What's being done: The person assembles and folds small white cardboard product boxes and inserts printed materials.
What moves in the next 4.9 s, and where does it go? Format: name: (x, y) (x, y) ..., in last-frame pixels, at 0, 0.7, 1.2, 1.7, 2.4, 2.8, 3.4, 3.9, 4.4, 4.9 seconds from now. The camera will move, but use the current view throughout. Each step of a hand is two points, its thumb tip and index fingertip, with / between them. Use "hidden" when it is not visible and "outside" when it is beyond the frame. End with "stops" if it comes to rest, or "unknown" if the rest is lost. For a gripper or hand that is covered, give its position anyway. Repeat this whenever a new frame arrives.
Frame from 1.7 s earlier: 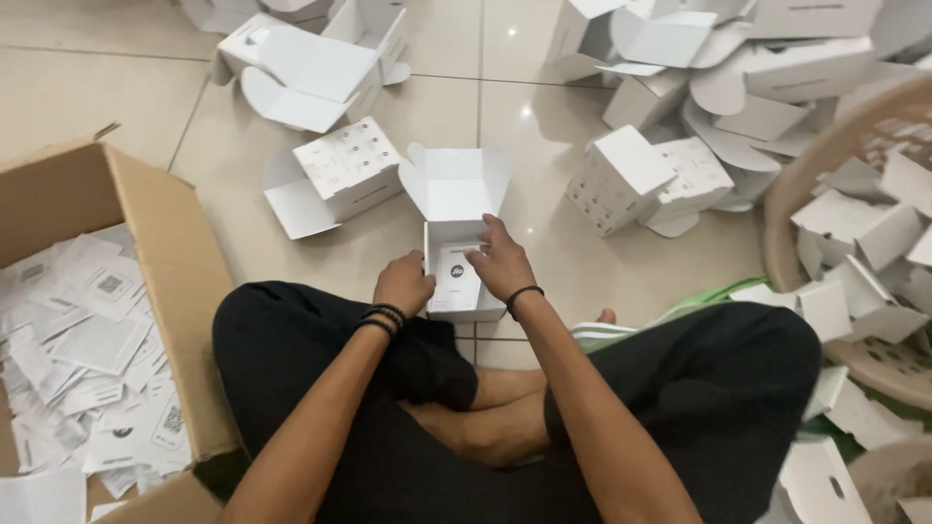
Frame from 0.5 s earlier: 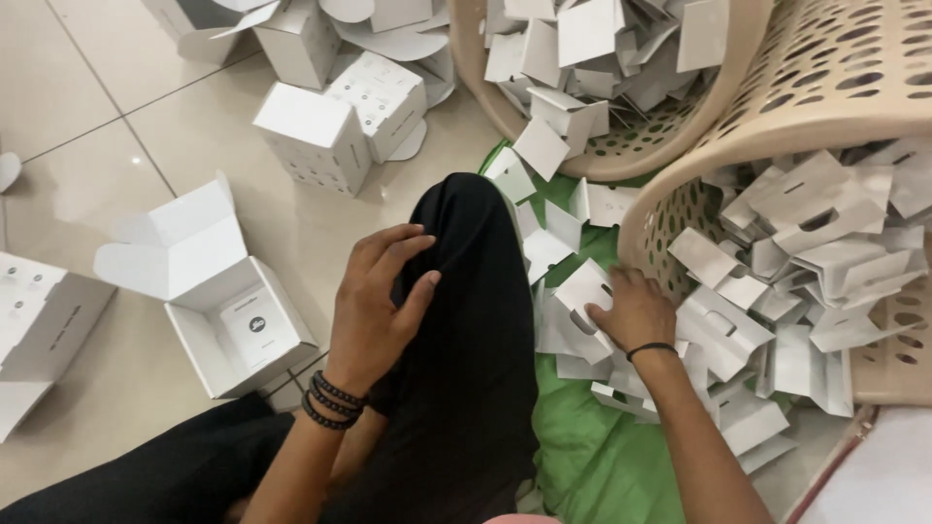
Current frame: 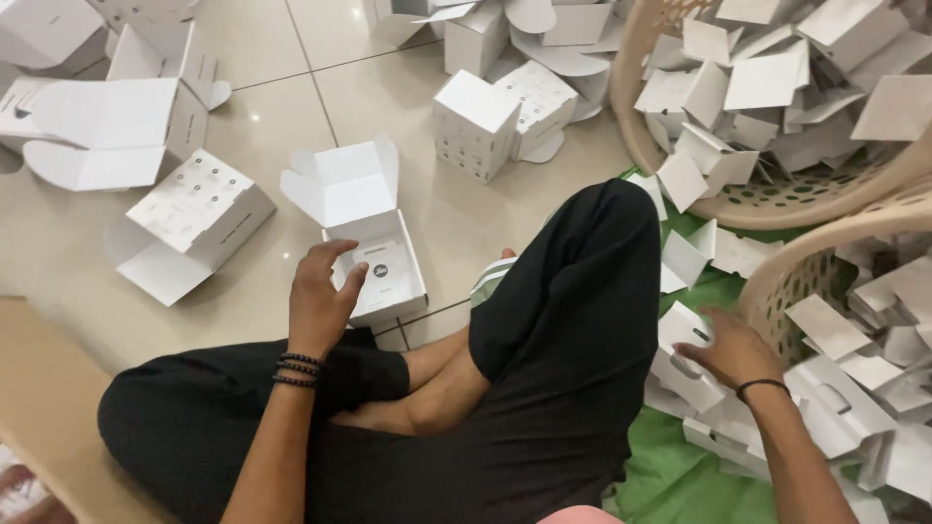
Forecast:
white slotted cardboard insert: (684, 349) (609, 230) (364, 240) (370, 253) (384, 260) (384, 260) (384, 260) (384, 260) hidden hidden
white folded cardboard cover insert: (686, 258) (686, 258) (686, 258) (686, 258) (666, 266) (716, 212) (353, 138) (357, 240) (376, 241) (376, 241)
left hand: (367, 266)/(357, 244) (454, 243)/(452, 214) (302, 249)/(305, 239) (335, 255)/(327, 240) (644, 252)/(655, 222) (610, 222)/(618, 196) (251, 175)/(356, 159) (341, 260)/(298, 218) (358, 260)/(321, 219) (367, 267)/(322, 212)
right hand: (680, 345)/(707, 306) (633, 212)/(663, 171) (359, 222)/(355, 200) (371, 232)/(357, 206) (692, 217)/(688, 207) (756, 194)/(754, 171) (479, 133)/(477, 117) (388, 229)/(380, 197) (411, 234)/(387, 206) (415, 242)/(387, 218)

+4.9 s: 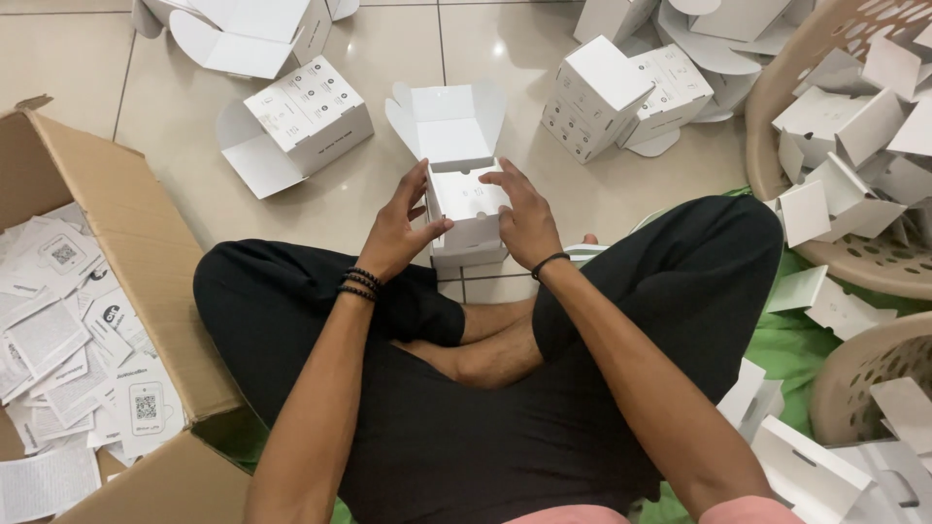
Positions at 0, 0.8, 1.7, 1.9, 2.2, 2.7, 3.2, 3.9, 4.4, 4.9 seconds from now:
white cardboard product box: (460, 196) (455, 205) (460, 208) (458, 201) (453, 201) (460, 212) (465, 217) (468, 210) (468, 204) (468, 213)
white folded cardboard cover insert: (467, 201) (460, 214) (458, 221) (458, 221) (458, 221) (458, 221) hidden hidden hidden hidden
left hand: (454, 224)/(422, 159) (446, 247)/(424, 191) (401, 126)/(410, 135) (375, 123)/(400, 128) (356, 130)/(406, 143) (412, 151)/(417, 145) (429, 186)/(424, 170) (444, 224)/(423, 191) (425, 184)/(417, 169) (439, 197)/(416, 185)
right hand: (505, 211)/(485, 179) (509, 231)/(479, 200) (509, 121)/(491, 147) (535, 100)/(500, 133) (536, 98)/(491, 112) (531, 131)/(490, 142) (497, 162)/(489, 161) (470, 222)/(507, 178) (512, 156)/(517, 133) (484, 187)/(498, 167)

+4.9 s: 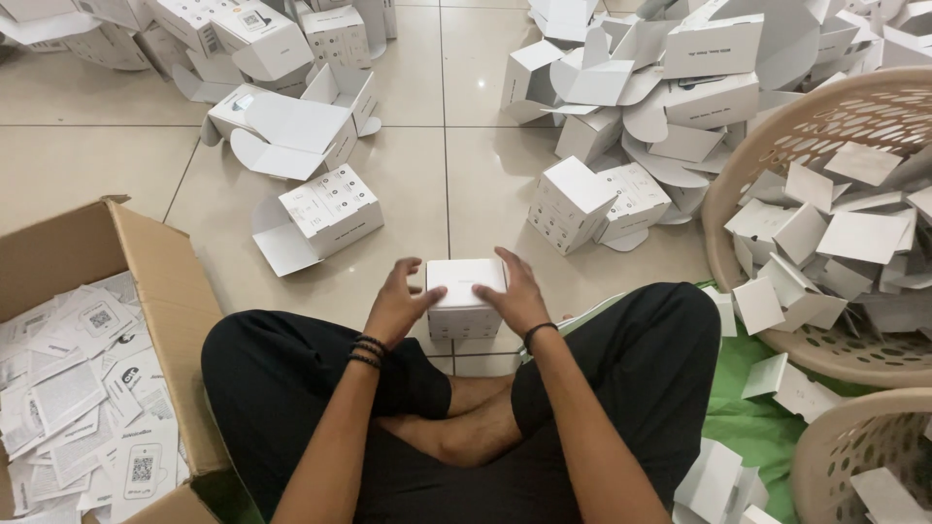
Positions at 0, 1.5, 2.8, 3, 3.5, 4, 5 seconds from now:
white cardboard product box: (569, 205) (569, 205) (509, 259) (484, 299) (478, 327) (451, 299) (468, 297)
white cardboard box with printed icons: (631, 201) (631, 201) (631, 201) (631, 201) (524, 228) (577, 209) (576, 219)
left hand: (439, 282)/(420, 271) (429, 267)/(432, 262) (453, 272)/(447, 257) (447, 296)/(434, 276) (444, 313)/(450, 290) (419, 305)/(416, 282) (212, 338)/(191, 311)
right hand: (478, 274)/(492, 258) (455, 230)/(452, 193) (493, 310)/(459, 295) (472, 353)/(444, 341) (495, 270)/(481, 255) (557, 268)/(561, 253) (302, 320)/(298, 293)

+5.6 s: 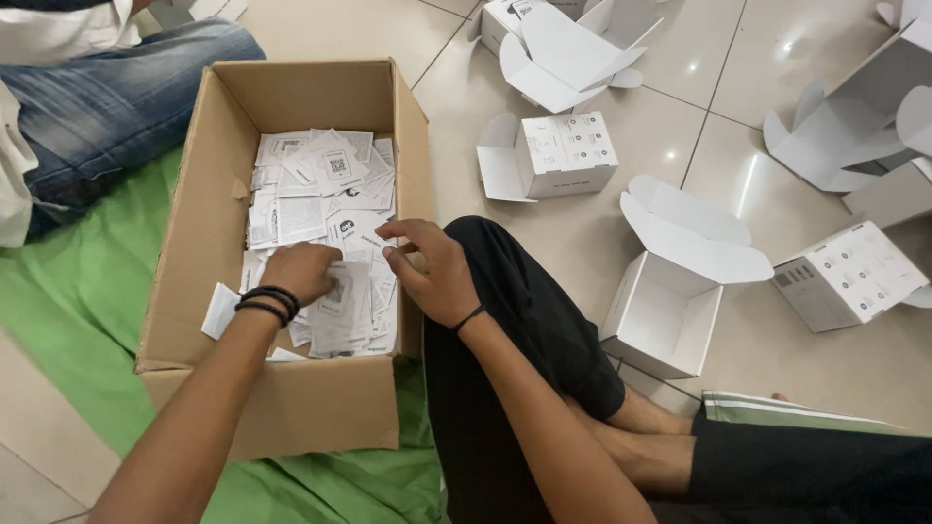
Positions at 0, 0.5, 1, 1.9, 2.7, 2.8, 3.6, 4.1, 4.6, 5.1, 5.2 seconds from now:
bunch of printed QR leaflets: (335, 284) (335, 236) (368, 267) (383, 241) (349, 279) (350, 261) (397, 248) (571, 250) (778, 301) (620, 279) (620, 278)
single printed QR leaflet: hidden hidden hidden hidden hidden hidden hidden hidden (628, 261) (289, 195) (305, 237)
small white sachet: hidden hidden hidden hidden hidden hidden hidden (486, 236) (586, 253) (424, 190) (383, 173)
left hand: (332, 286)/(337, 261) (313, 261)/(312, 254) (343, 226)/(345, 221) (303, 305)/(293, 309) (332, 243)/(334, 237) (325, 224)/(332, 225) (306, 293)/(298, 289) (497, 207)/(501, 212) (625, 246)/(626, 253) (315, 166)/(281, 146) (395, 173)/(401, 153)
right hand: (386, 254)/(382, 233) (392, 253)/(390, 226) (379, 269)/(386, 248) (399, 243)/(403, 240) (360, 277)/(364, 262) (368, 270)/(370, 255) (412, 248)/(408, 225) (585, 251)/(583, 227) (759, 303)/(758, 279) (627, 281)/(621, 256) (630, 278)/(626, 255)

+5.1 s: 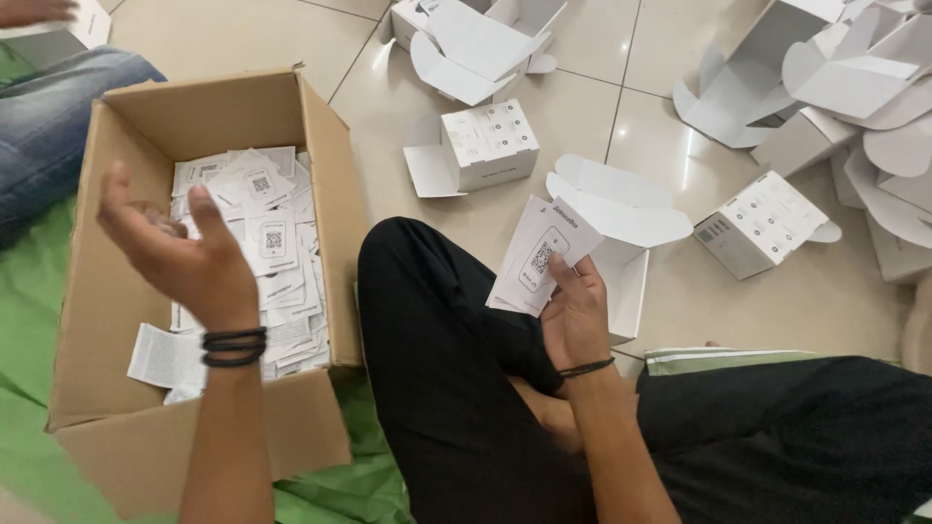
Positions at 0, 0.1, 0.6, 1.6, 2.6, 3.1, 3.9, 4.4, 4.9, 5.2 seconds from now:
bunch of printed QR leaflets: (543, 256) (544, 255) (633, 257) (623, 271) (585, 284) (594, 290) (609, 302) stops
single printed QR leaflet: (204, 215) (229, 257) (229, 257) hidden hidden hidden hidden hidden hidden hidden
small white sachet: (344, 193) (297, 182) (402, 214) (545, 258) hidden hidden hidden hidden hidden hidden
white slotted cardboard insert: hidden hidden hidden hidden hidden hidden outside outside outside (867, 278)
left hand: (222, 182)/(182, 165) (308, 180)/(315, 159) (568, 226)/(583, 223) (538, 221)/(576, 223) (556, 262)/(546, 242) (629, 270)/(623, 233) outside outside outside (760, 257)/(742, 230)
right hand: (558, 257)/(551, 234) (561, 255)/(555, 233) (648, 256)/(654, 251) (632, 267)/(629, 259) (594, 275)/(604, 259) (643, 270)/(658, 246) outside outside outside (762, 364)/(779, 329)

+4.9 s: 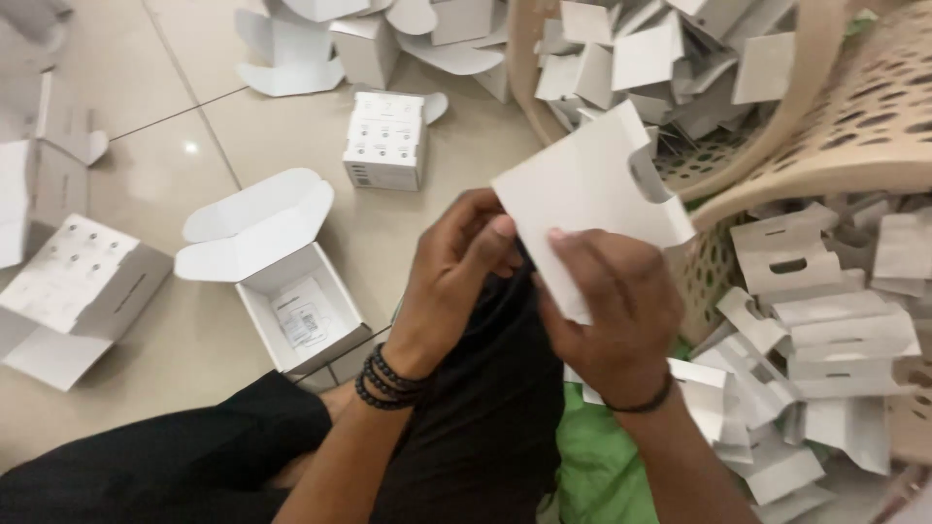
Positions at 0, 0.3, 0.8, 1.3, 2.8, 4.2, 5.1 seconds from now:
white slotted cardboard insert: (590, 204) (280, 212) (288, 302) (279, 313) (279, 313) hidden hidden
white folded cardboard cover insert: (581, 159) (581, 159) (581, 159) (581, 159) (279, 260) (305, 301) (292, 288)
left hand: (505, 226)/(517, 210) (268, 225)/(250, 208) (276, 271)/(282, 253) (387, 213)/(381, 193) (243, 306)/(212, 258) (303, 339)/(264, 286) (287, 324)/(243, 277)
right hand: (554, 268)/(565, 237) (324, 319)/(289, 293) (327, 335)/(309, 311) (509, 188)/(510, 176) (308, 282)/(293, 217) (339, 320)/(314, 247) (345, 318)/(306, 256)

